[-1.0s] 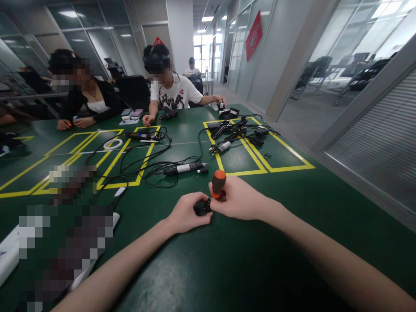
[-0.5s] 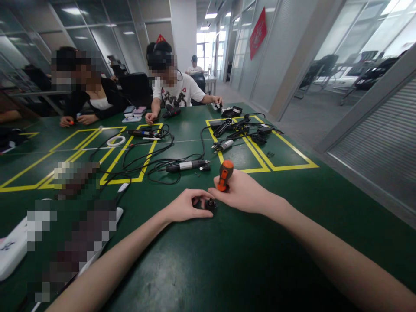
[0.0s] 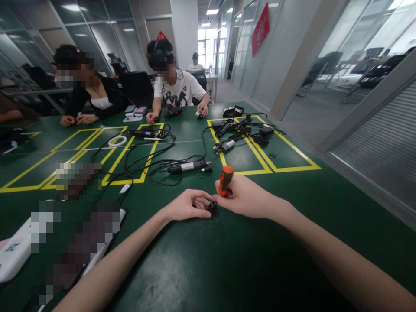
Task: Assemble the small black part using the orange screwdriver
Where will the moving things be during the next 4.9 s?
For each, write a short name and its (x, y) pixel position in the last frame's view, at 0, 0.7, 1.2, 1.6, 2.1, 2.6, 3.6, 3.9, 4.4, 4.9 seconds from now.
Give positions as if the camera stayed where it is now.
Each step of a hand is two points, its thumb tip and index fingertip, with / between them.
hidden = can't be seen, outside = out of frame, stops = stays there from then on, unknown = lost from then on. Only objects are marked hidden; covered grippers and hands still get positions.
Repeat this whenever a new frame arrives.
orange and black screwdriver: (224, 184) (230, 194) (230, 191) (227, 183) (227, 180) (233, 182) (230, 179) (228, 177) (234, 182) (227, 177)
right hand: (216, 198)/(227, 202) (214, 204)/(229, 205) (221, 205)/(231, 205) (215, 199)/(229, 203) (214, 196)/(231, 201) (214, 193)/(230, 200) (216, 196)/(225, 195) (217, 197)/(223, 195) (222, 199)/(209, 176) (215, 198)/(215, 188)

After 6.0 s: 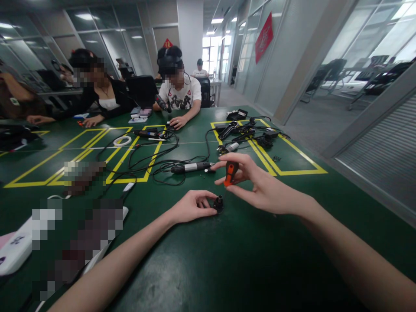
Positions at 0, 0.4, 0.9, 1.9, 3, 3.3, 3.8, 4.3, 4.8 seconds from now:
orange and black screwdriver: (229, 178) (232, 178) (231, 181) (233, 185) (231, 188) (233, 185) (240, 178) (237, 184) (233, 181)
right hand: (228, 188)/(216, 160) (234, 170)/(224, 161) (236, 170)/(224, 167) (240, 174)/(222, 176) (230, 183)/(223, 179) (234, 176)/(220, 172) (225, 183)/(223, 164) (220, 194)/(227, 196) (224, 198)/(218, 190)

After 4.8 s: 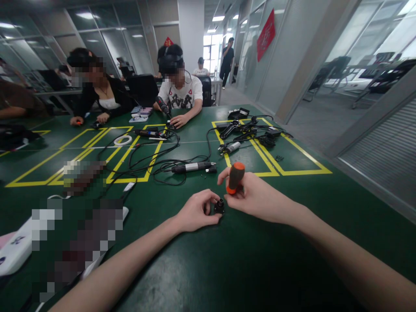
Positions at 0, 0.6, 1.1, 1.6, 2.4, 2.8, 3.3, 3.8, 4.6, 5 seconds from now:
right hand: (225, 198)/(219, 190) (227, 199)/(219, 191) (228, 199)/(221, 192) (228, 199)/(220, 191) (228, 197)/(222, 193) (228, 199)/(224, 197) (222, 197)/(224, 198) (225, 198)/(223, 198) (227, 199)/(222, 197) (225, 198)/(221, 195)

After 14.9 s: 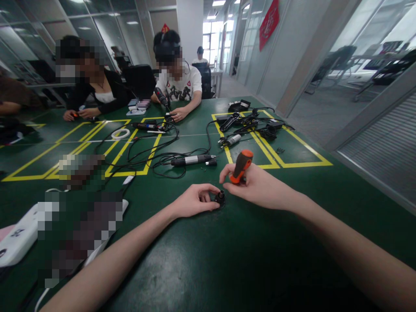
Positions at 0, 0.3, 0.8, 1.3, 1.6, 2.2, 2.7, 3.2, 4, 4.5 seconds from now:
orange and black screwdriver: (239, 171) (246, 175) (242, 174) (247, 175) (242, 174) (236, 170) (238, 172) (260, 180) (246, 230) (250, 191)
small black part: (220, 198) (220, 198) (220, 198) (220, 198) (219, 198) (218, 198) (218, 196) (199, 187) (199, 187) (201, 190)
left hand: (221, 208)/(222, 196) (221, 208)/(222, 196) (222, 208)/(222, 196) (221, 207)/(222, 196) (221, 208)/(222, 197) (221, 210)/(222, 196) (221, 208)/(221, 196) (203, 178)/(202, 186) (201, 176)/(198, 187) (207, 181)/(202, 188)
right hand: (227, 188)/(222, 187) (226, 189)/(222, 186) (226, 190)/(220, 185) (226, 188)/(221, 184) (227, 190)/(219, 185) (222, 190)/(218, 188) (219, 188)/(221, 190) (221, 181)/(225, 191) (208, 205)/(213, 209) (214, 188)/(220, 199)

